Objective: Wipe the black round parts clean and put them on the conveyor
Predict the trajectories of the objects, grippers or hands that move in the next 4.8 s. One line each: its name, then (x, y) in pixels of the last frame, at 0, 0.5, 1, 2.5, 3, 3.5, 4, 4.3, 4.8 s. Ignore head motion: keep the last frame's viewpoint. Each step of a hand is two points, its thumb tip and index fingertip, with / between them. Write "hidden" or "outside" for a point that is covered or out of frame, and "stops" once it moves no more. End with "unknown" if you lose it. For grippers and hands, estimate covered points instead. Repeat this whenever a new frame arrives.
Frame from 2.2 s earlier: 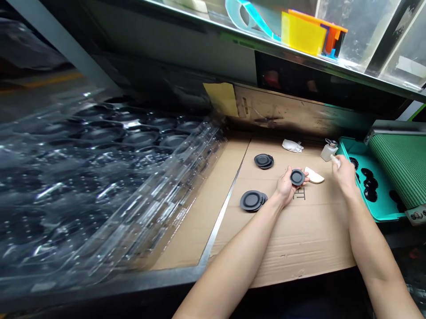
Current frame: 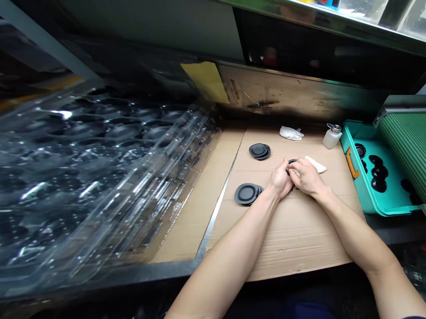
cream half-round sponge: (317, 165) (317, 165) (317, 165) (317, 165) (317, 165) (317, 165) (308, 163) (307, 163) (299, 162)
small twisted white cloth: hidden (295, 174) (299, 164) (300, 173) (300, 169) (301, 166) (336, 172) stops
left hand: (288, 157)/(298, 159) (290, 158)/(300, 161) (289, 158)/(299, 159) (289, 159)/(299, 158) (289, 158)/(298, 159) (286, 158)/(296, 159) (281, 157)/(291, 155) (281, 156)/(291, 155) (287, 157)/(295, 157)
right hand: (293, 171)/(290, 172) (293, 173)/(292, 177) (300, 164)/(299, 165) (297, 171)/(295, 171) (296, 170)/(293, 171) (301, 169)/(299, 168) (309, 169)/(308, 163) (305, 169)/(308, 156) (299, 167)/(298, 158)

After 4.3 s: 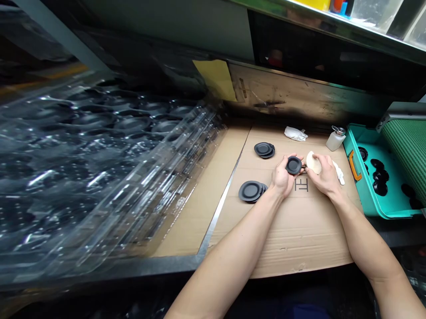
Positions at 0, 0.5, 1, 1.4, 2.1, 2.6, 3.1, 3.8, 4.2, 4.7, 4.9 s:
cream half-round sponge: (313, 163) (305, 162) (303, 161) (308, 158) (307, 171) (315, 171) (311, 158) (306, 164) (320, 157) (318, 166) (312, 163)
small twisted white cloth: (339, 174) (339, 174) (339, 174) (339, 174) (339, 174) (339, 174) (339, 174) (339, 174) (339, 174) (339, 174) (331, 172)
left hand: (285, 156)/(295, 155) (291, 156)/(299, 157) (291, 158)/(300, 157) (291, 159)/(300, 157) (287, 157)/(297, 156) (292, 158)/(301, 159) (291, 159)/(304, 157) (293, 160)/(305, 157) (289, 158)/(300, 157) (287, 158)/(297, 152) (292, 157)/(299, 151)
right hand: (308, 169)/(311, 156) (303, 167)/(302, 158) (299, 163)/(301, 156) (298, 164)/(303, 159) (302, 167)/(302, 167) (305, 168)/(305, 168) (301, 162)/(306, 156) (300, 164)/(306, 155) (311, 158)/(315, 152) (316, 158)/(316, 161) (330, 162)/(332, 162)

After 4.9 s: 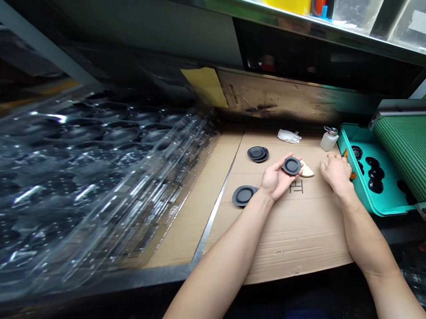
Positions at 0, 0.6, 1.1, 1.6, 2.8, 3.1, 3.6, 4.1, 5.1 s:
black round part: (292, 166) (291, 173) (294, 179) (294, 181) (295, 179) (287, 172) (286, 172) (280, 161) (282, 165)
cream half-round sponge: (306, 170) (306, 170) (306, 170) (306, 170) (306, 170) (306, 170) (306, 170) (303, 160) (299, 162)
small twisted white cloth: (323, 171) (295, 167) (294, 169) hidden hidden hidden hidden (330, 180) (330, 180)
left hand: (284, 159)/(291, 153) (282, 159)/(298, 169) (290, 158)/(298, 179) (291, 161)/(297, 181) (290, 162)/(298, 181) (282, 164)/(297, 169) (281, 163)/(295, 167) (266, 149)/(282, 149) (284, 154)/(280, 152)
right hand: (323, 162)/(326, 161) (297, 166)/(293, 167) (297, 171)/(296, 175) (296, 172)/(297, 176) (297, 172)/(297, 176) (311, 160)/(309, 160) (319, 164)/(318, 162) (300, 166)/(298, 158) (298, 172)/(294, 167)

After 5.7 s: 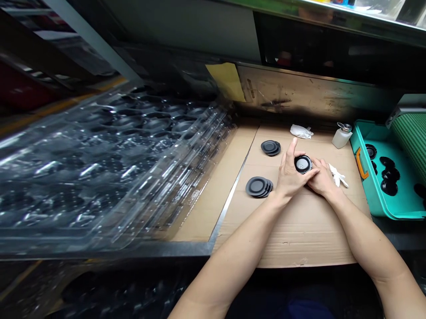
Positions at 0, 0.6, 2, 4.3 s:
black round part: (303, 164) (288, 154) (278, 147) hidden
cream half-round sponge: (308, 161) (306, 163) (307, 164) (317, 154)
stack of black round parts: (270, 148) (270, 148) (280, 152) hidden
left hand: (317, 168)/(296, 139) (289, 144)/(284, 144) (284, 156)/(283, 150) (294, 247)/(294, 241)
right hand: (306, 173)/(304, 162) (305, 170)/(302, 166) (304, 172)/(302, 169) (309, 306)/(318, 314)

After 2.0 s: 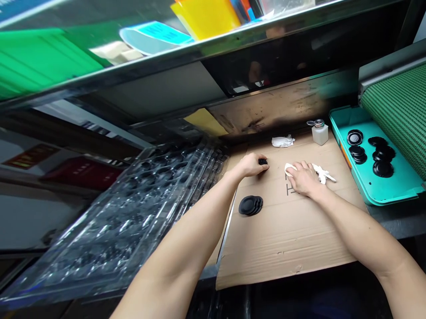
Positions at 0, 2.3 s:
cream half-round sponge: (290, 168) (302, 154)
left hand: (270, 167)/(269, 161) (306, 250)/(307, 244)
right hand: (290, 177)/(289, 174) (325, 309)/(338, 317)

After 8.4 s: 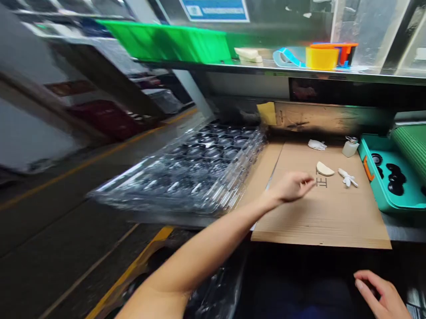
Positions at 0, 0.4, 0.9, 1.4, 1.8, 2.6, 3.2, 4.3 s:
cream half-round sponge: (325, 168) (318, 165) (325, 162) (332, 159) (337, 156) (319, 159) (323, 155) (320, 170)
black round part: hidden outside (397, 142) (357, 145) (314, 164) (314, 165) (317, 165) (318, 164)
left hand: (314, 182)/(313, 183) (330, 202)/(331, 205) outside (361, 139)/(351, 143) (307, 159)/(317, 158) (311, 159)/(320, 157) (314, 160)/(321, 159) (314, 161)/(320, 160)
right hand: (355, 286)/(353, 284) (315, 173)/(318, 163) unknown

